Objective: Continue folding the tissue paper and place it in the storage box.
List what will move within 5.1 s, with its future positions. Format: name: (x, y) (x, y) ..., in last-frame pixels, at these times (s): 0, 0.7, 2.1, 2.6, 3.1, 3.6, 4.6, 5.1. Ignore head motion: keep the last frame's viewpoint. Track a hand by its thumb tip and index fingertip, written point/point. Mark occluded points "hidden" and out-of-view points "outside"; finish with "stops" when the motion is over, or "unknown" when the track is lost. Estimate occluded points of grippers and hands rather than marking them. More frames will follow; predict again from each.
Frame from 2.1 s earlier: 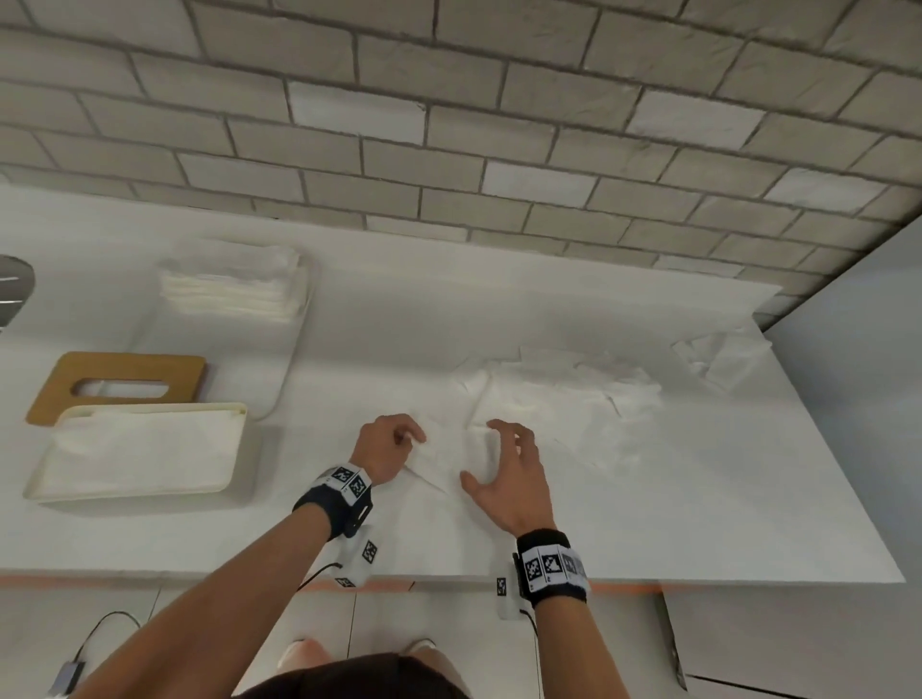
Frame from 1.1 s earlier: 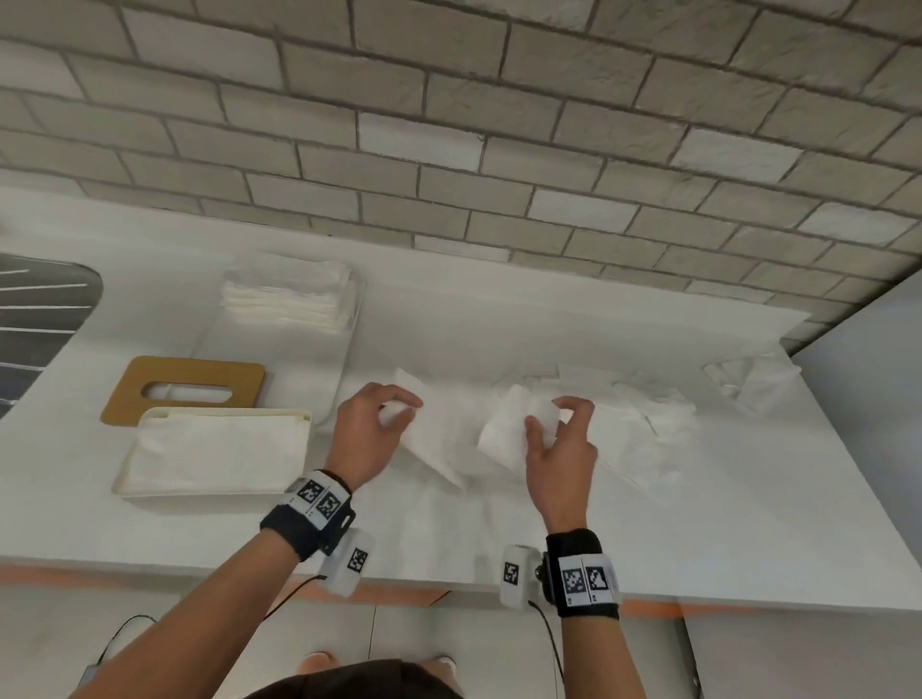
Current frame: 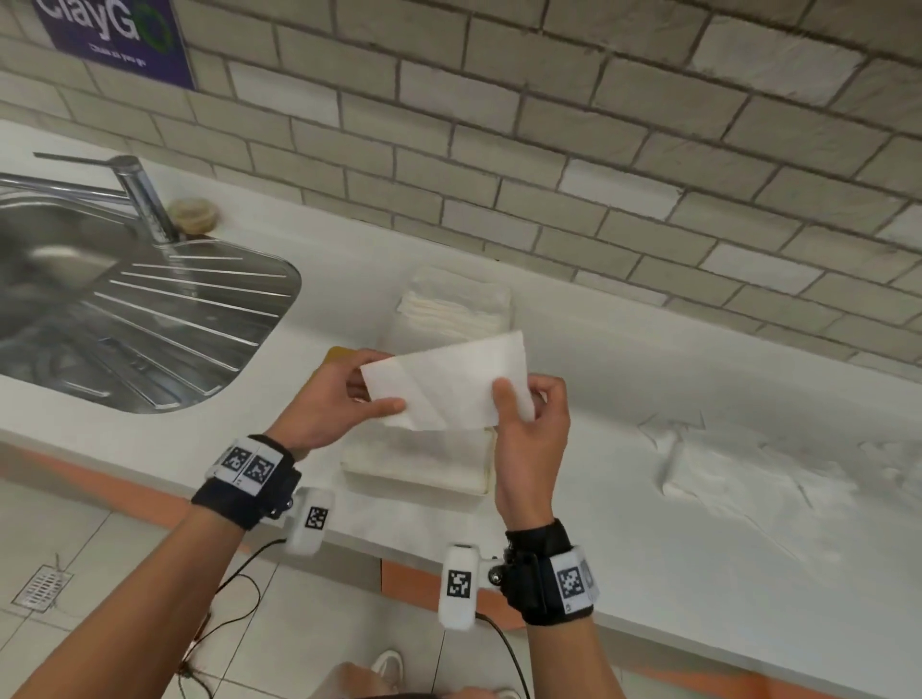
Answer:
white tissue sheet: (448, 385) (417, 445) (410, 452) (410, 452) (410, 452) (410, 452) (410, 452) hidden
white tissue sheet: hidden hidden hidden (674, 469) (680, 405) (664, 435) (491, 433) (424, 438)
left hand: (405, 405)/(399, 364) (396, 450)/(397, 438) (685, 478)/(687, 468) (654, 446)/(649, 435) (636, 456)/(610, 459) (621, 462)/(603, 462) (446, 403)/(438, 399) (393, 415)/(373, 381)
right hand: (503, 381)/(519, 386) (436, 458)/(432, 431) (771, 478)/(761, 464) (727, 457)/(731, 436) (764, 385)/(766, 381) (728, 419)/(737, 422) (529, 401)/(527, 405) (473, 434)/(497, 403)

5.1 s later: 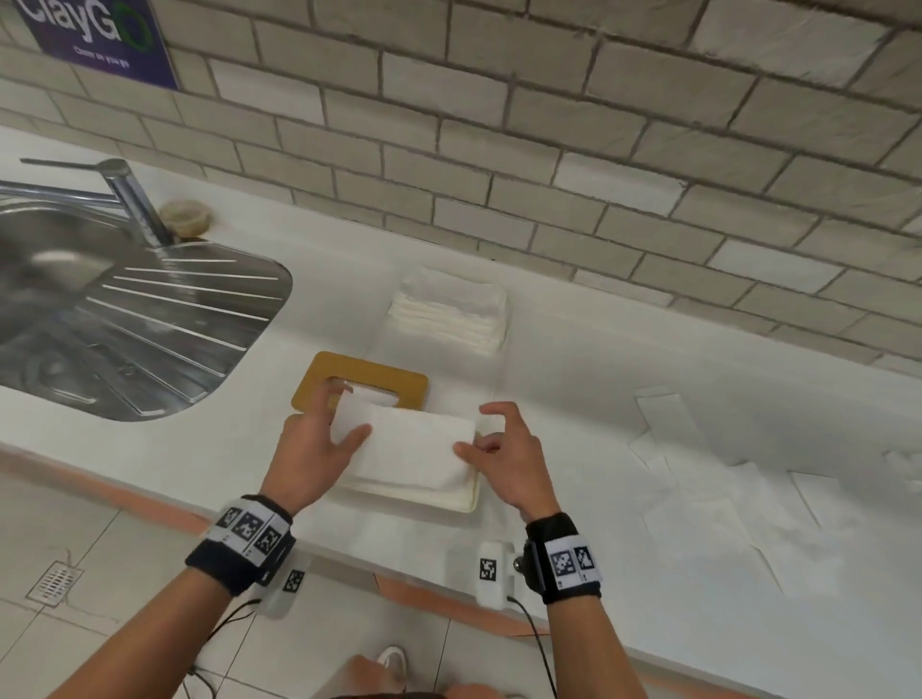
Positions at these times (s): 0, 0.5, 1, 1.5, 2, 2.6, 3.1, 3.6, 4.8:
white tissue sheet: (411, 447) (359, 453) (359, 453) (359, 453) (359, 453) (359, 453) (359, 453) hidden hidden
white tissue sheet: (674, 432) (674, 432) (660, 422) (691, 407) (735, 413) (577, 470) (466, 432) (427, 434) (394, 383)
left hand: (368, 427)/(348, 391) (511, 442)/(510, 424) (634, 462)/(623, 459) (694, 434)/(671, 412) (658, 370)/(643, 329) (564, 397)/(576, 394) (448, 396)/(476, 416) (420, 422)/(441, 419) (384, 352)/(369, 353)
right hand: (455, 447)/(481, 413) (590, 457)/(605, 457) (651, 455)/(693, 430) (697, 411)/(693, 394) (764, 388)/(757, 367) (583, 441)/(625, 392) (485, 438)/(480, 438) (445, 451)/(450, 429) (384, 412)/(425, 365)

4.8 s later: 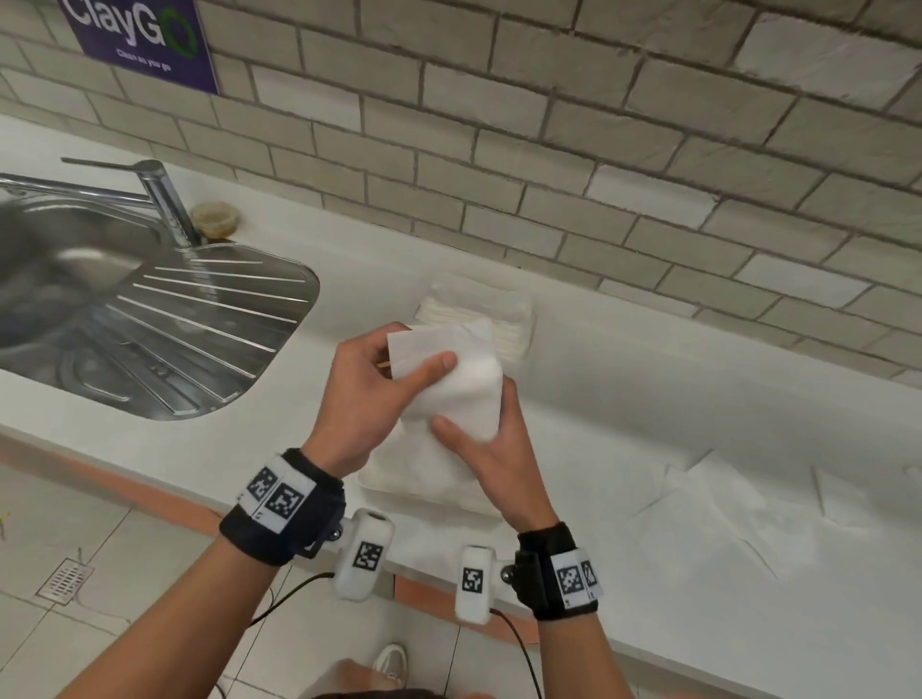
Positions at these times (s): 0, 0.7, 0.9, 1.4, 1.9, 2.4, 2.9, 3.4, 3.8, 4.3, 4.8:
white tissue sheet: (447, 389) (437, 465) (432, 467) (459, 474) (445, 467) stops
white tissue sheet: hidden hidden hidden hidden (743, 493) (760, 485) (671, 506) (643, 515) (639, 512) (632, 516) (622, 529)
white tissue sheet: hidden hidden hidden hidden hidden hidden hidden (738, 513) (738, 513) (741, 517) (718, 474)
left hand: (446, 359)/(430, 360) (422, 462)/(431, 448) (380, 466)/(396, 465) (421, 445)/(439, 442) (656, 531)/(621, 512) (640, 503)/(637, 498) (605, 486)/(630, 520) (609, 514)/(600, 519) (586, 503)/(596, 506) (604, 515)/(604, 503) (592, 491)/(609, 511)
right hand: (440, 417)/(476, 372) (456, 465)/(457, 438) (474, 488)/(452, 451) (522, 486)/(493, 442) (787, 519)/(794, 524) (782, 514)/(799, 517) (696, 504)/(693, 482) (724, 532)/(741, 502) (743, 543)/(764, 528) (767, 519)/(784, 520) (766, 466)/(762, 466)

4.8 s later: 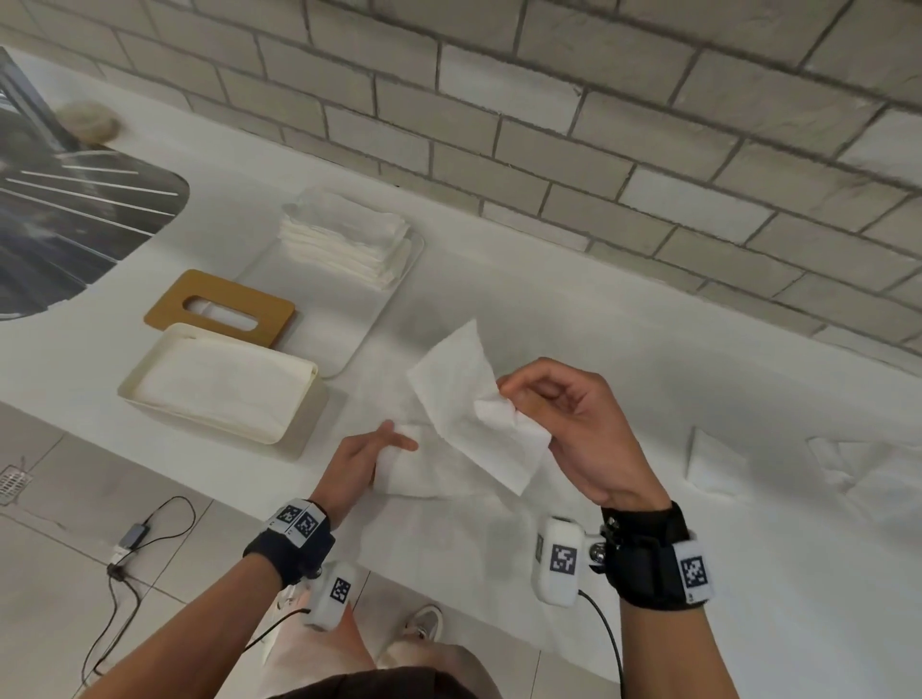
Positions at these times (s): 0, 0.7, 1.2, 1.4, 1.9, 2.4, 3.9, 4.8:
white tissue sheet: (425, 468) (390, 467) (394, 460) (407, 439) (432, 450) (446, 469) (424, 473) (389, 452)
white tissue sheet: (475, 406) (408, 439) (406, 429) hidden hidden hidden hidden hidden
white tissue sheet: hidden (522, 456) (522, 456) (522, 456) (522, 456) (522, 456) (522, 456) (500, 434)
left hand: (390, 424)/(414, 448) (385, 424)/(378, 461) (395, 422)/(379, 456) (403, 424)/(373, 446) (391, 451)/(355, 470) (405, 463)/(361, 443) (382, 451)/(361, 455) (500, 483)/(491, 437)
right hand: (515, 397)/(507, 397) (374, 522)/(412, 468) (381, 496)/(412, 461) (420, 499)/(432, 457) (514, 492)/(492, 466) (520, 479)/(549, 448) (464, 435)/(473, 425) (508, 430)/(498, 432)

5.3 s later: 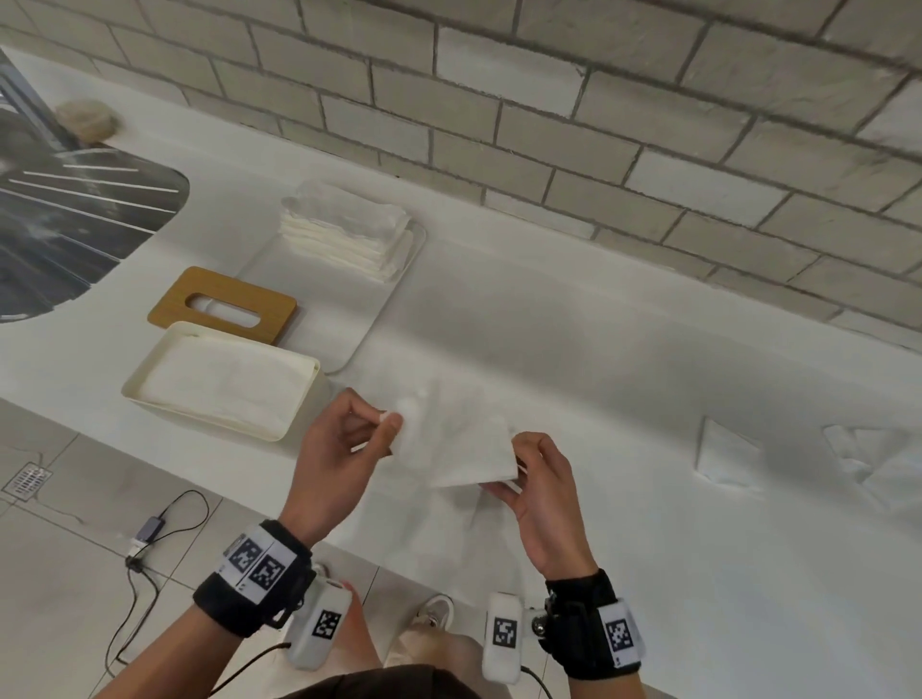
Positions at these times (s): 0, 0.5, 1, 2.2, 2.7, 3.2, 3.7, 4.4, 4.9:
white tissue sheet: (425, 507) (423, 484) (421, 466) (196, 379) (205, 389) (240, 387) (240, 387) hidden hidden
white tissue sheet: (458, 440) (416, 462) (423, 459) (200, 379) (207, 389) (240, 387) (240, 387) hidden hidden
small folded white tissue: (730, 455) (730, 455) (730, 455) (730, 455) (730, 455) (730, 455) (730, 455) (720, 446) (765, 468)
left hand: (397, 421)/(379, 434) (356, 454)/(340, 436) (376, 462)/(373, 454) (192, 392)/(200, 381) (180, 381)/(184, 375) (202, 361)/(225, 339) (508, 459)/(516, 454) (763, 522)/(774, 480) (800, 485)/(810, 472)
right hand: (514, 439)/(508, 445) (481, 470)/(495, 448) (446, 481)/(462, 481) (203, 391)/(206, 379) (263, 382)/(246, 359) (282, 386)/(291, 352) (645, 494)/(640, 495) (773, 477)/(779, 506) (851, 488)/(847, 521)

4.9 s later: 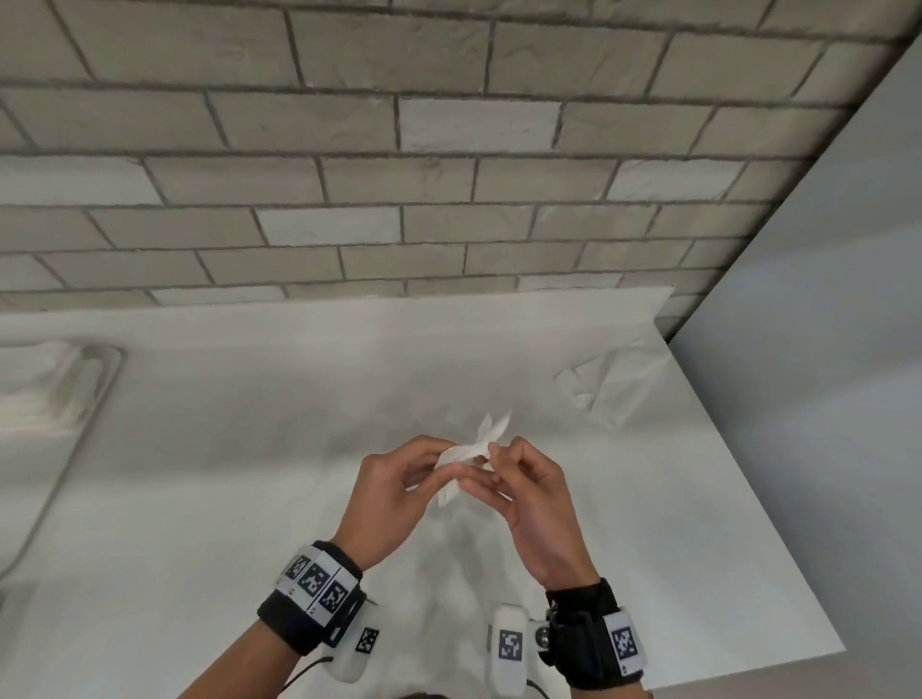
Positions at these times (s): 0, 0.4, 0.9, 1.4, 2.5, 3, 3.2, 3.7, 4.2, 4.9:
small folded white tissue: (473, 451) (467, 448) (420, 431) (396, 460) (478, 422) hidden hidden hidden hidden hidden
crumpled white tissue: (611, 382) (611, 382) (610, 372) (486, 446) (514, 416) (438, 387) (420, 401) (381, 479) (371, 487) (371, 478)
left hand: (456, 470)/(460, 454) (448, 417)/(452, 429) (402, 408)/(390, 405) (386, 443)/(363, 408) (473, 417)/(455, 356) (407, 339)/(400, 335) (370, 326)/(361, 315) (329, 442)/(314, 429) (349, 472)/(318, 444) (295, 444)/(290, 439)
right hand: (495, 451)/(506, 481) (496, 465)/(506, 458) (589, 375)/(606, 356) (504, 482)/(488, 437) (552, 359)/(559, 382) (476, 437)/(526, 362) (452, 389)/(467, 365) (395, 446)/(403, 426) (397, 453)/(400, 451) (404, 442)/(413, 438)

